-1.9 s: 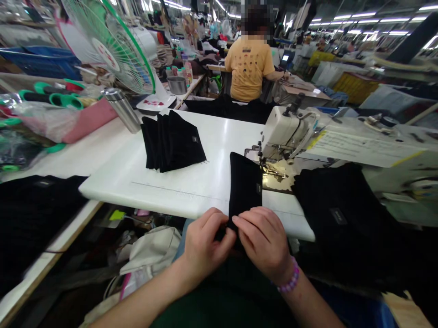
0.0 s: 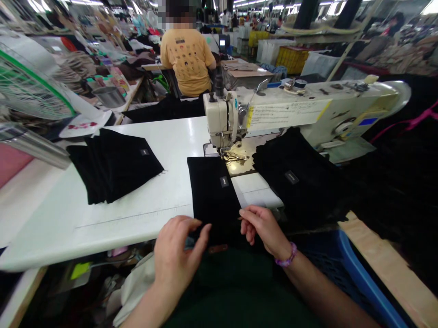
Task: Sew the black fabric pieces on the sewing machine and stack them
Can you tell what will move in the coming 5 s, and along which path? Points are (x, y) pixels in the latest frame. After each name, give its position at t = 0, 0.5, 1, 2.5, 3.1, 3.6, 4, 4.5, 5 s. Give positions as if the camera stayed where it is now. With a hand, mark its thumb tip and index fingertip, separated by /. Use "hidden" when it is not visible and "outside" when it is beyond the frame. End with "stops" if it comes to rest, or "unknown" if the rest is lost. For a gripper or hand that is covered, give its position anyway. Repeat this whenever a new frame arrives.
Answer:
black fabric piece with small label: (215, 199) (213, 191) (210, 186) (202, 154) (199, 150) (194, 155) (193, 165) (149, 152) (125, 165)
left hand: (206, 226)/(201, 229) (232, 219)/(234, 219) (229, 197)/(233, 184) (220, 170)/(222, 170) (219, 164)/(222, 162) (218, 174)/(219, 163) (179, 157)/(173, 158) (133, 137)/(127, 137) (111, 156)/(94, 151)
right hand: (238, 210)/(240, 222) (244, 215)/(239, 208) (239, 215)/(233, 220) (225, 167)/(222, 169) (225, 181)/(222, 173) (225, 181)/(220, 174) (226, 182)/(221, 176) (225, 186)/(222, 180) (224, 187)/(223, 180)

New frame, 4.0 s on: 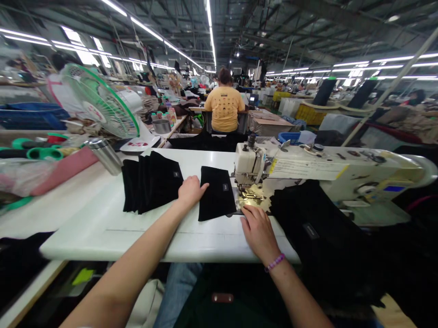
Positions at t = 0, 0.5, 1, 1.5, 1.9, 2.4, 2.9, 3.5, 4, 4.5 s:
black fabric piece with small label: (216, 193) (185, 175) (164, 182) (163, 182) (163, 182) hidden hidden hidden hidden hidden
left hand: (207, 183)/(201, 183) (179, 161)/(174, 160) (159, 172)/(149, 166) (155, 171)/(148, 168) (157, 168)/(150, 165) (159, 172)/(152, 170) (148, 176)/(139, 175) (151, 168)/(147, 169) (137, 170)/(134, 171) (136, 168)/(134, 169)
right hand: (244, 217)/(240, 210) (243, 221)/(241, 214) (242, 222)/(241, 214) (240, 225)/(241, 215) (241, 226)/(241, 215) (243, 226)/(243, 215) (243, 225)/(243, 215) (243, 226)/(243, 215) (242, 226)/(242, 216) (241, 228)/(242, 217)

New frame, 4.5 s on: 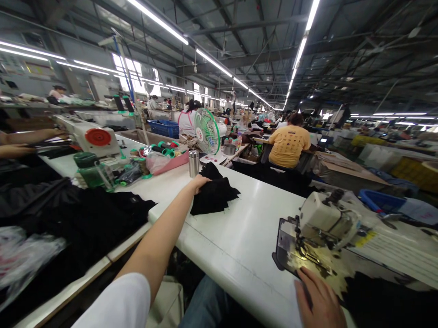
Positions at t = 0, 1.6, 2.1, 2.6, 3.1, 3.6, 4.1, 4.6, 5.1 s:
black fabric piece: hidden outside outside outside (310, 292) (311, 302) (301, 287) (346, 278) (322, 299)
right hand: (295, 286)/(297, 272) outside outside outside (300, 321)/(289, 311) (325, 280)/(322, 266) (330, 296)/(333, 294) (323, 270)/(333, 268) (367, 297)/(382, 284)

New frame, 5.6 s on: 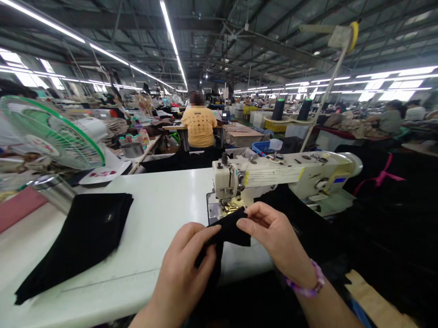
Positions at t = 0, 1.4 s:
left hand: (212, 243)/(223, 228) (174, 209)/(175, 204)
right hand: (236, 223)/(243, 222) (249, 219)/(248, 221)

